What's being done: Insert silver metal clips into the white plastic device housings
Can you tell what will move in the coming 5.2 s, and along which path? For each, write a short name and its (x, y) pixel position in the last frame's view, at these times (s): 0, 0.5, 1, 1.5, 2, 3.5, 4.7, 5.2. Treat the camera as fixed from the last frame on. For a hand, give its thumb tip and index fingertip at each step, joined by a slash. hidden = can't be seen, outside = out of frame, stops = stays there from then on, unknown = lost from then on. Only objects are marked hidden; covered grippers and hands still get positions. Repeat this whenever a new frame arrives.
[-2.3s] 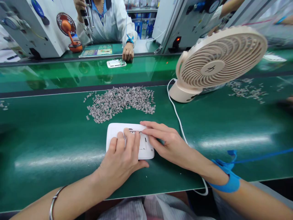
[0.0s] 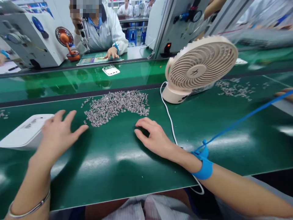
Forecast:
white plastic device housing: hidden hidden hidden (208, 121) (208, 121) (208, 121) (210, 118) (199, 118)
small silver metal clip: hidden hidden (136, 123) (133, 129) (129, 130) hidden hidden hidden
left hand: (86, 124)/(74, 112) (108, 133)/(104, 119) (135, 127)/(133, 127) (136, 131)/(135, 135) (128, 126)/(128, 118) (130, 132)/(125, 133) (131, 137)/(129, 135) (131, 137)/(128, 131)
right hand: (138, 128)/(136, 128) (147, 114)/(145, 115) (137, 122)/(136, 119) (134, 133)/(133, 128) (145, 119)/(143, 114) (129, 135)/(131, 137) (184, 113)/(181, 110) (193, 124)/(209, 111)

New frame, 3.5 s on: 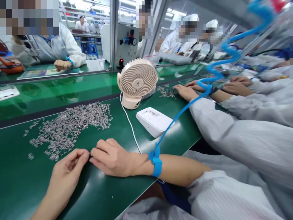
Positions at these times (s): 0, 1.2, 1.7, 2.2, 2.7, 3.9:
white plastic device housing: (154, 121) (155, 120) (151, 120) (97, 161) (100, 153) (106, 165)
left hand: (91, 154)/(89, 155) (93, 160)/(94, 155) (94, 159)/(94, 150) (92, 162)/(89, 142) (99, 168)/(93, 148) (108, 182)/(108, 170)
right hand: (91, 158)/(96, 157) (138, 120)/(136, 118) (148, 127)/(155, 114) (107, 184)/(101, 147) (107, 130)/(101, 123) (108, 136)/(108, 139)

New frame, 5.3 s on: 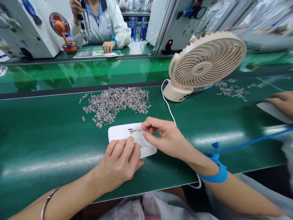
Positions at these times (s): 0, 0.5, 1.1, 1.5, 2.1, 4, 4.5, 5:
white plastic device housing: (132, 141) (130, 140) (131, 139) (129, 140) (129, 139) (125, 139) (132, 146) (134, 147)
small silver metal clip: (141, 130) (133, 133) (133, 136) (133, 139) (134, 139) (130, 135) hidden hidden
left hand: (142, 157)/(137, 145) (140, 154)/(137, 140) (130, 145)/(134, 147) stops
right hand: (145, 131)/(145, 135) (140, 138)/(132, 136) (140, 150)/(129, 148) (141, 143)/(137, 151) (142, 141)/(138, 149) (135, 141)/(134, 142) (144, 136)/(138, 136) (146, 127)/(144, 126)

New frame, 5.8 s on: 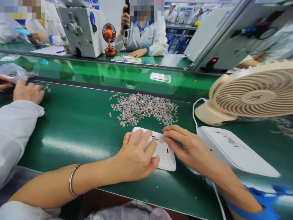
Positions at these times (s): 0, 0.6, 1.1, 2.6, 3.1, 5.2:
white plastic device housing: (233, 153) (233, 153) (233, 153) (233, 153) (233, 153) (246, 140)
left hand: (156, 156)/(155, 143) (156, 154)/(156, 143) (160, 157)/(160, 140) (155, 166)/(154, 124) (149, 171)/(155, 129) unknown
right hand: (167, 136)/(163, 140) (167, 139)/(164, 144) (168, 139)/(163, 142) (170, 144)/(165, 133) (169, 144)/(165, 139) (197, 137)/(221, 124)

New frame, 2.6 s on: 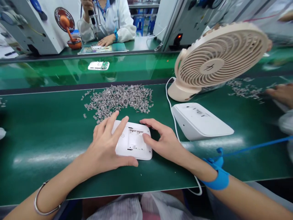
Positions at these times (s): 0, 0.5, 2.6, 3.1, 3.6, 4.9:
white plastic device housing: (201, 121) (201, 121) (203, 111) (197, 115) (197, 114) (212, 115)
left hand: (135, 159)/(126, 118) (132, 165)/(129, 122) unknown
right hand: (145, 133)/(140, 123) (145, 133)/(141, 129) (169, 119)/(186, 101) (174, 117)/(190, 103) (183, 115)/(193, 101) (197, 110)/(211, 102)

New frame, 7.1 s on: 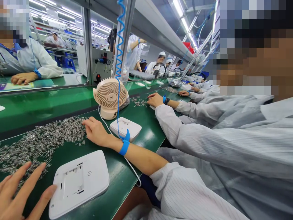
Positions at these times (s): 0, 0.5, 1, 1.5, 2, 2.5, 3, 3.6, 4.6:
white plastic device housing: (80, 182) (80, 182) (80, 182) (80, 182) (81, 184) (74, 179) (80, 199) (71, 190) (61, 189)
small silver metal clip: hidden hidden hidden hidden hidden hidden (86, 143) (77, 149) (57, 192)
right hand: (86, 125)/(81, 125) (84, 133)/(81, 134) (89, 124)/(86, 125) (92, 122)/(92, 122) (100, 129)/(99, 131) (99, 131)/(96, 132) (87, 140)/(87, 140) (80, 149)/(80, 151) (65, 189)/(62, 200)

